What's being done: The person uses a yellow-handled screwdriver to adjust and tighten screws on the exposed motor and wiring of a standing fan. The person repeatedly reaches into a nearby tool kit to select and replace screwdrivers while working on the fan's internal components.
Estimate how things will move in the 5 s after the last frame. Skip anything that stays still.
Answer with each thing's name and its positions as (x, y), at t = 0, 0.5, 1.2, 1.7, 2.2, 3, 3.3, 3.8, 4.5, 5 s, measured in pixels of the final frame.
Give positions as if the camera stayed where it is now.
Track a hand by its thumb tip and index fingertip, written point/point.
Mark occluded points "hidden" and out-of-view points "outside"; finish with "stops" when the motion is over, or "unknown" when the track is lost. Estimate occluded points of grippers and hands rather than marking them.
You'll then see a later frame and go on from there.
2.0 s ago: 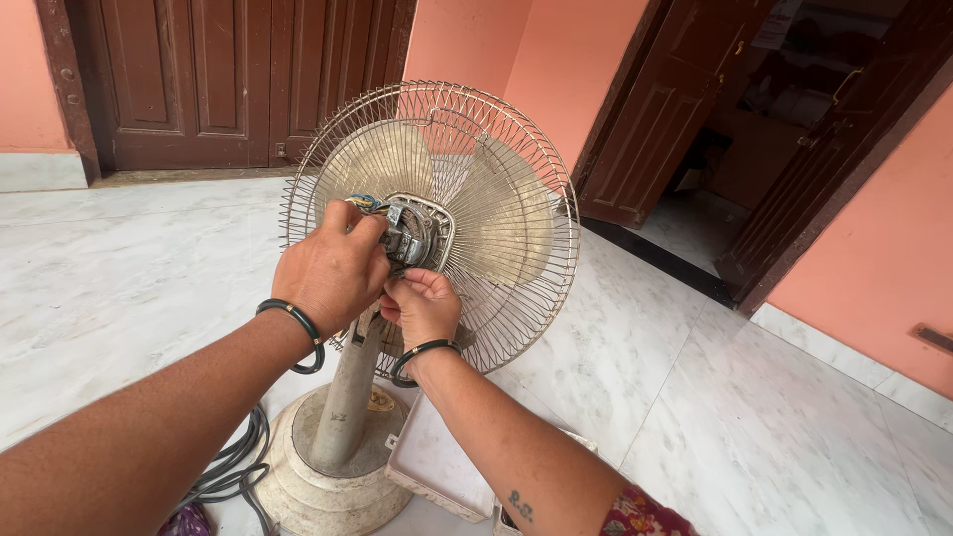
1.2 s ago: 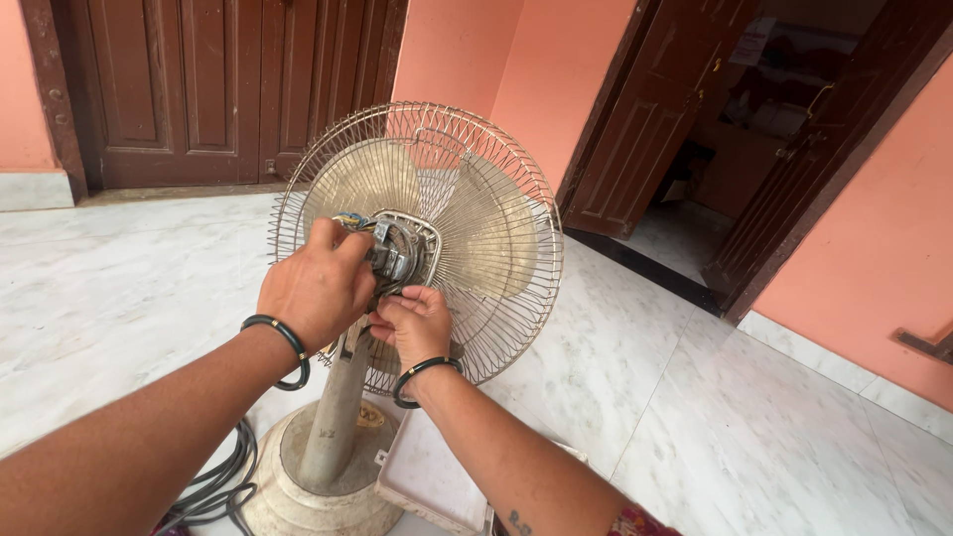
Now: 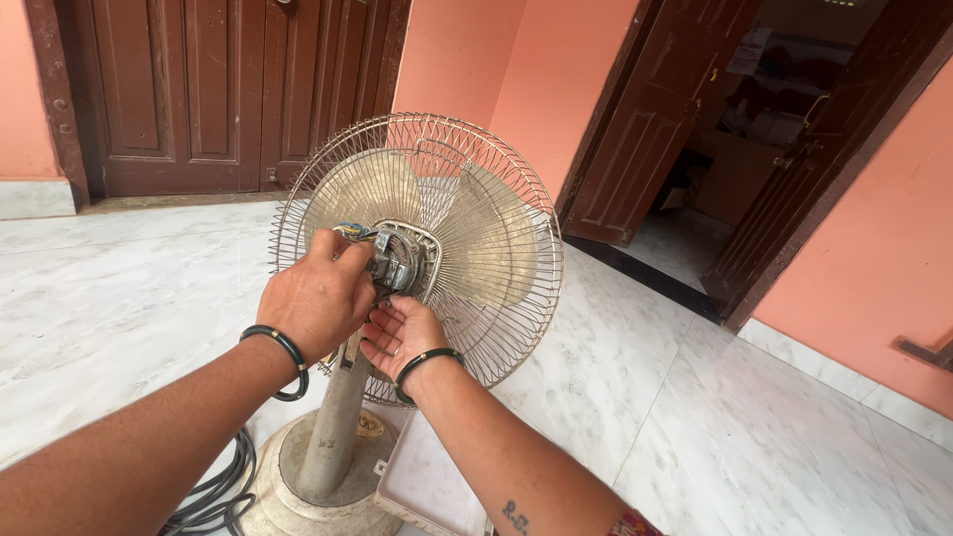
yellow-handled screwdriver: hidden hidden hidden hidden (266, 477) hidden hidden hidden (408, 319) (349, 221)
long metal bolt: hidden hidden hidden (385, 332) (381, 460) outside outside outside hidden hidden
left hand: (364, 280)/(365, 249) (363, 281)/(365, 251) (363, 284)/(366, 251) (386, 336)/(384, 317) (384, 405)/(380, 404) outside (384, 522)/(376, 518) (429, 357)/(422, 345) (383, 317)/(397, 305) (350, 230)/(333, 216)
right hand: (394, 297)/(381, 308) (391, 298)/(381, 307) (384, 305)/(370, 314) (392, 359)/(396, 364) (394, 431)/(403, 406) (409, 512)/(409, 480) (418, 521)/(412, 487) (404, 471)/(394, 468) (427, 333)/(427, 329) (444, 341)/(450, 292)

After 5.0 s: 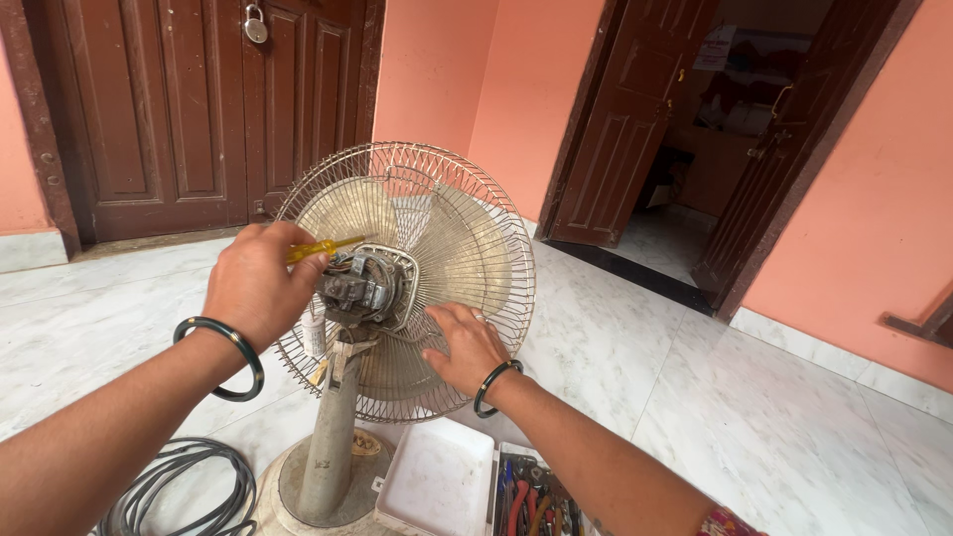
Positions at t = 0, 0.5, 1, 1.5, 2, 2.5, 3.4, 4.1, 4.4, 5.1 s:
yellow-handled screwdriver: (317, 249) (300, 234) (340, 286) (349, 290) (345, 293) (345, 295) hidden (346, 304) (353, 300) (355, 300)
left hand: (321, 257)/(305, 245) (302, 242)/(292, 250) (333, 303)/(334, 277) (318, 307)/(338, 290) (321, 304)/(328, 294) (328, 308)/(326, 299) (343, 327)/(336, 322) (348, 312)/(319, 298) (327, 317)/(328, 291) (325, 308)/(328, 290)
right hand: (426, 355)/(429, 307) (426, 328)/(464, 270) (400, 346)/(407, 286) (388, 344)/(400, 273) (385, 339)/(395, 265) (389, 336)/(399, 264) (401, 321)/(389, 262) stops

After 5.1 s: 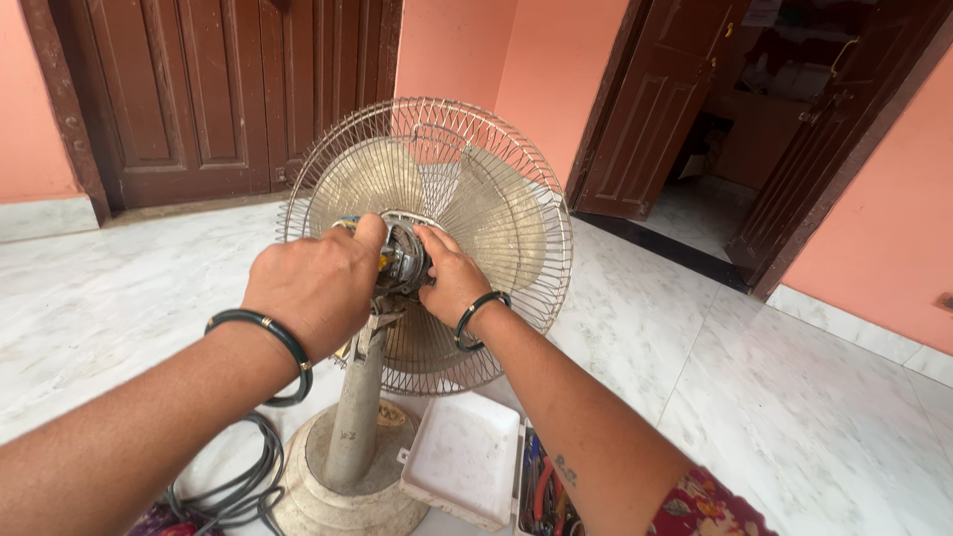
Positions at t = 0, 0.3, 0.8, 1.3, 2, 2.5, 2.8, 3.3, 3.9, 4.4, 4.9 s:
left hand: (351, 270)/(353, 251) (369, 273)/(347, 258) (366, 274)/(364, 252) (378, 266)/(349, 269) (382, 264)/(346, 292) (381, 280)/(362, 295) (378, 264)/(344, 288) (373, 273)/(343, 293) (380, 275)/(351, 294) (375, 276)/(348, 281) (371, 285)/(340, 291)

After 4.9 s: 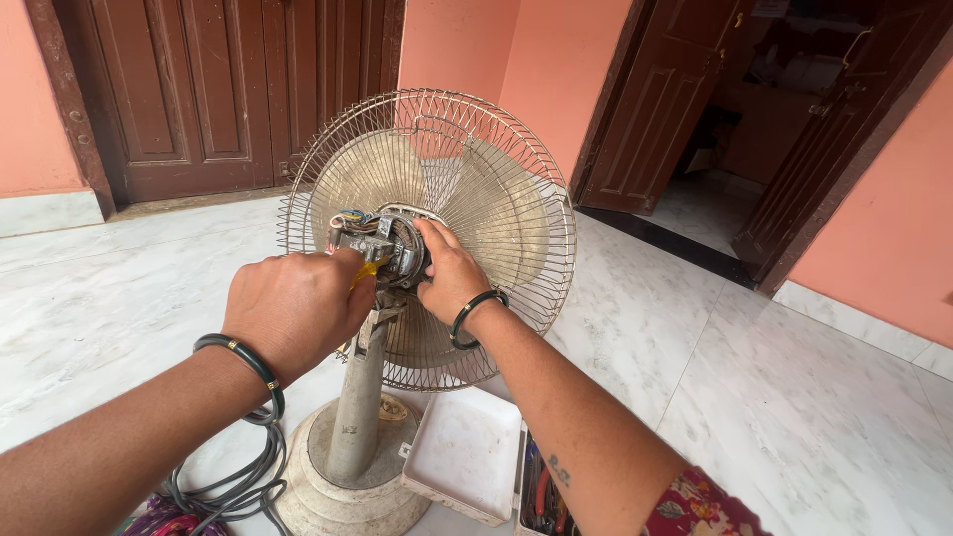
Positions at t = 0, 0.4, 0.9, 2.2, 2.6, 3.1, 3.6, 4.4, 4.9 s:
left hand: (371, 282)/(339, 289) (371, 281)/(341, 289) (353, 293)/(341, 267) (348, 274)/(345, 259) (371, 287)/(328, 292) (363, 271)/(337, 282) (352, 277)/(334, 269) (371, 298)/(335, 272) (372, 281)/(332, 281)

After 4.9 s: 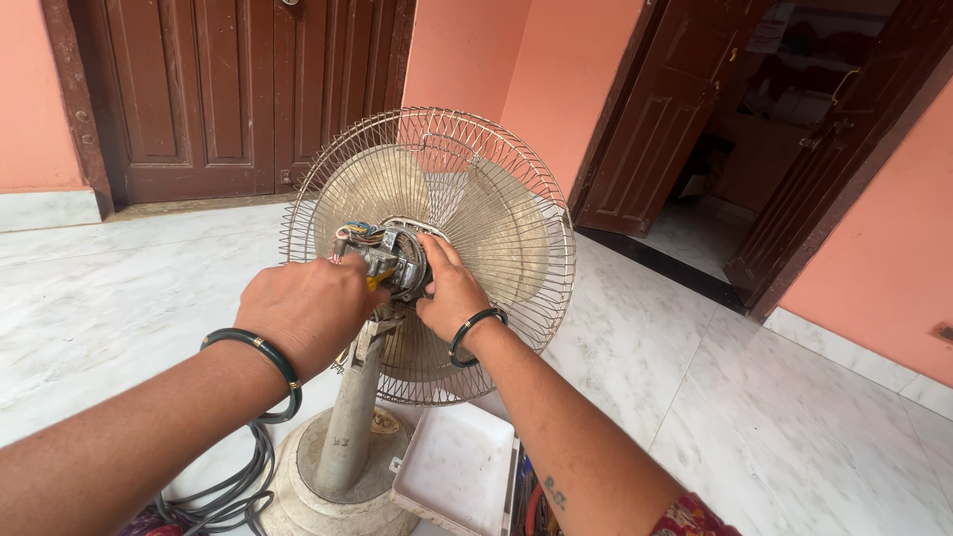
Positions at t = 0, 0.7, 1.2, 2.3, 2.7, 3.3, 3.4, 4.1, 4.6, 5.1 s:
yellow-handled screwdriver: (374, 281) (377, 284) (378, 284) (378, 284) (377, 285) (375, 288) (376, 286) (370, 288) (383, 280) (392, 288)
left hand: (380, 297)/(340, 296) (340, 296)/(349, 278) (376, 307)/(345, 296) (362, 302)/(343, 309) (348, 295)/(347, 286) (347, 298)/(349, 281) (350, 298)/(346, 284) (371, 307)/(347, 281) (373, 291)/(348, 300) (378, 287)/(358, 326)

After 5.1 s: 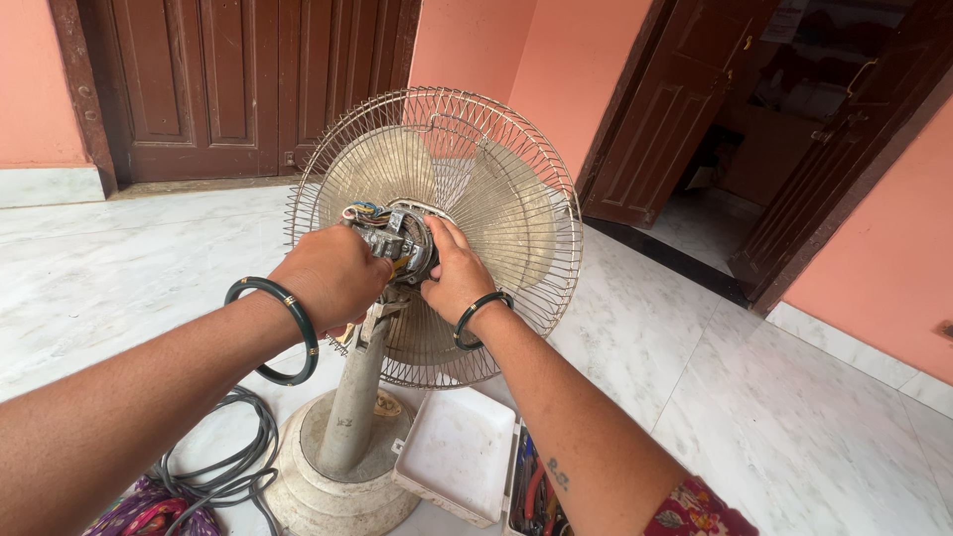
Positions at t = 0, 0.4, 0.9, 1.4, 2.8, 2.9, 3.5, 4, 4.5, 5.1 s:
yellow-handled screwdriver: (396, 266) (386, 241) (381, 230) (379, 249) (385, 255) (385, 254) (383, 250) (383, 252) (382, 254) (384, 244)
left hand: (383, 265)/(361, 304) (388, 256)/(366, 235) (381, 246)/(361, 221) (362, 266)/(347, 269) (363, 271)/(346, 271) (361, 266)/(351, 268) (359, 265)/(351, 269) (355, 263)/(358, 252) (367, 265)/(344, 281) (372, 244)/(341, 267)
right hand: (429, 289)/(427, 216) (429, 289)/(428, 217) (424, 289)/(425, 214) (425, 290)/(425, 215) (427, 292)/(427, 217) (425, 288)/(426, 215) (424, 287)/(425, 215) (424, 289)/(424, 213) (424, 288)/(425, 214) (407, 265)/(418, 232)

